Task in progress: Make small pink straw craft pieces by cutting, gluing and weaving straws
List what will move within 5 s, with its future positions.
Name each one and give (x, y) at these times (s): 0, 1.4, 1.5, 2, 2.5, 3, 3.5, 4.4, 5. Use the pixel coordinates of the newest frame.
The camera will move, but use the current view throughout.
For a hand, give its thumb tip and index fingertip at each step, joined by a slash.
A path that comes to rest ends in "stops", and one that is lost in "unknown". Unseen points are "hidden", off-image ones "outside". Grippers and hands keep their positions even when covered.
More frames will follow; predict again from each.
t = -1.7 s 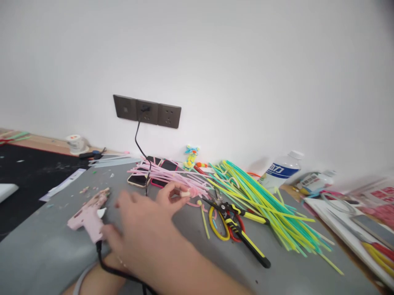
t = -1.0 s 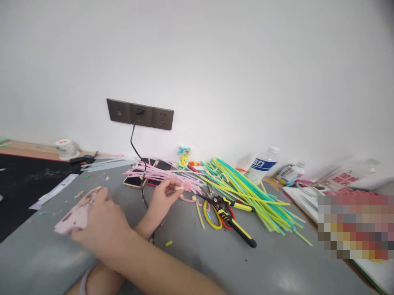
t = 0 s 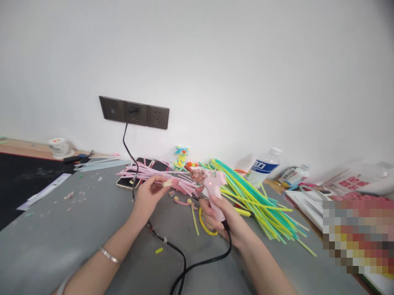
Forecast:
pink hot glue gun: (211, 184) (209, 195) (208, 196) (208, 196) (207, 197) (218, 191) (98, 184) (79, 224) (79, 224)
pink craft piece with cream tip: (172, 183) (175, 185) (175, 185) (174, 184) (174, 183) (172, 180) (183, 196) (182, 190) (178, 186)
left hand: (171, 187)/(168, 183) (174, 191)/(169, 188) (174, 191)/(169, 188) (173, 190)/(168, 188) (173, 189)/(167, 188) (171, 185)/(166, 186) (183, 201)/(176, 198) (180, 194)/(176, 189) (177, 188)/(175, 184)
right hand: (211, 193)/(208, 208) (203, 208)/(199, 211) (202, 208)/(200, 211) (202, 210)/(199, 213) (200, 211)/(198, 214) (209, 203)/(201, 205) (103, 214)/(118, 179) (111, 265)/(122, 278) (190, 204)/(190, 202)

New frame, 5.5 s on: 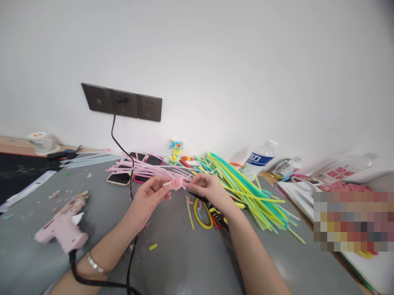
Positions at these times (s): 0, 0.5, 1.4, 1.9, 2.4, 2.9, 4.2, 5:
pink craft piece with cream tip: (174, 184) (179, 190) (182, 198) (181, 198) (181, 199) (173, 183) (176, 186) (177, 188)
pink curled strip with yellow ends: (187, 184) (190, 176) (192, 195) (187, 198) (187, 198) (181, 177) (184, 178) (186, 180)
left hand: (171, 186)/(170, 182) (174, 188)/(176, 185) (176, 199)/(177, 191) (176, 198)/(176, 191) (176, 199)/(175, 193) (171, 181)/(171, 184) (174, 187)/(168, 193) (175, 189)/(167, 197)
right hand: (187, 186)/(192, 187) (191, 181)/(192, 176) (194, 186)/(191, 187) (193, 187)/(188, 190) (194, 188)/(187, 192) (188, 184)/(187, 175) (185, 182)/(187, 187) (185, 184)/(187, 188)

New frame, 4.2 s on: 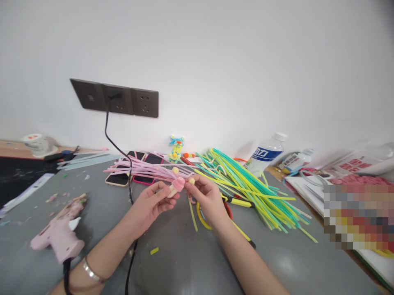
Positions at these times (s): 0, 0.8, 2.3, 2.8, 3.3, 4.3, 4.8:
left hand: (173, 188)/(168, 194) (175, 190)/(166, 199) (169, 190)/(164, 188) (169, 191)/(164, 190) (169, 191)/(165, 189) (168, 191)/(164, 191) (175, 196)/(170, 196)
right hand: (186, 182)/(188, 187) (186, 184)/(188, 188) (183, 184)/(184, 177) (180, 186)/(181, 195) (180, 187)/(184, 196) (174, 194)/(178, 193) (175, 190)/(176, 192)

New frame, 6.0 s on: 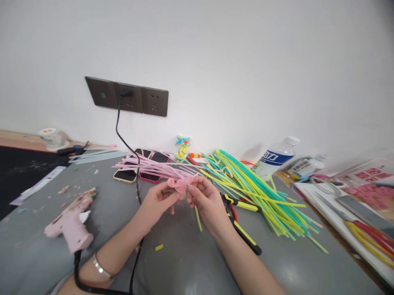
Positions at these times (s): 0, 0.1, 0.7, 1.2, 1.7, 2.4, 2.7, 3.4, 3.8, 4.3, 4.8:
left hand: (184, 192)/(184, 191) (185, 194)/(185, 193) (185, 196)/(183, 188) (183, 189)/(183, 186) (181, 187)/(180, 188) (177, 187)/(176, 187) (178, 188)/(176, 190) (177, 188)/(175, 194) (177, 189)/(174, 196) stops
right hand: (187, 186)/(191, 185) (189, 184)/(190, 183) (190, 183)/(193, 185) (191, 183)/(193, 189) (188, 184)/(191, 190) (189, 185)/(193, 191) stops

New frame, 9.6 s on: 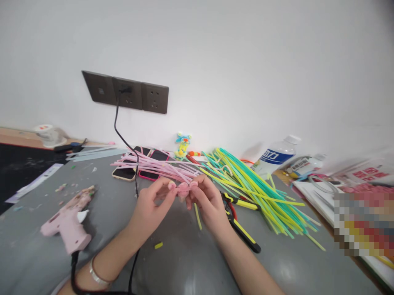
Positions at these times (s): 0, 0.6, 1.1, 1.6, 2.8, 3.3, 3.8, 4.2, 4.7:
pink craft piece with cream tip: (183, 190) (183, 190) (177, 190) (174, 186) (175, 199) (178, 191) (179, 202) (175, 209) (177, 204)
pink curled strip with yellow ends: (183, 187) (183, 186) (185, 182) (183, 180) (182, 202) (185, 189) (186, 203) (182, 210) (184, 207)
black and yellow pliers: (230, 206) (230, 206) (230, 206) (230, 206) (230, 206) (230, 206) (230, 206) (228, 207) (231, 217)
left hand: (176, 188)/(174, 194) (175, 188)/(172, 195) (181, 193)/(179, 185) (174, 189)/(168, 192) (173, 201)/(175, 198) (178, 191)/(178, 188) (178, 195)/(178, 201) (175, 198)/(178, 202) (177, 204)/(180, 205)
right hand: (192, 183)/(194, 190) (191, 184)/(195, 192) (192, 185)/(191, 183) (196, 178)/(188, 188) (244, 164)/(222, 166) (234, 164)/(220, 166) (216, 176)/(215, 179) (224, 214)/(227, 195) (234, 229)/(235, 204)

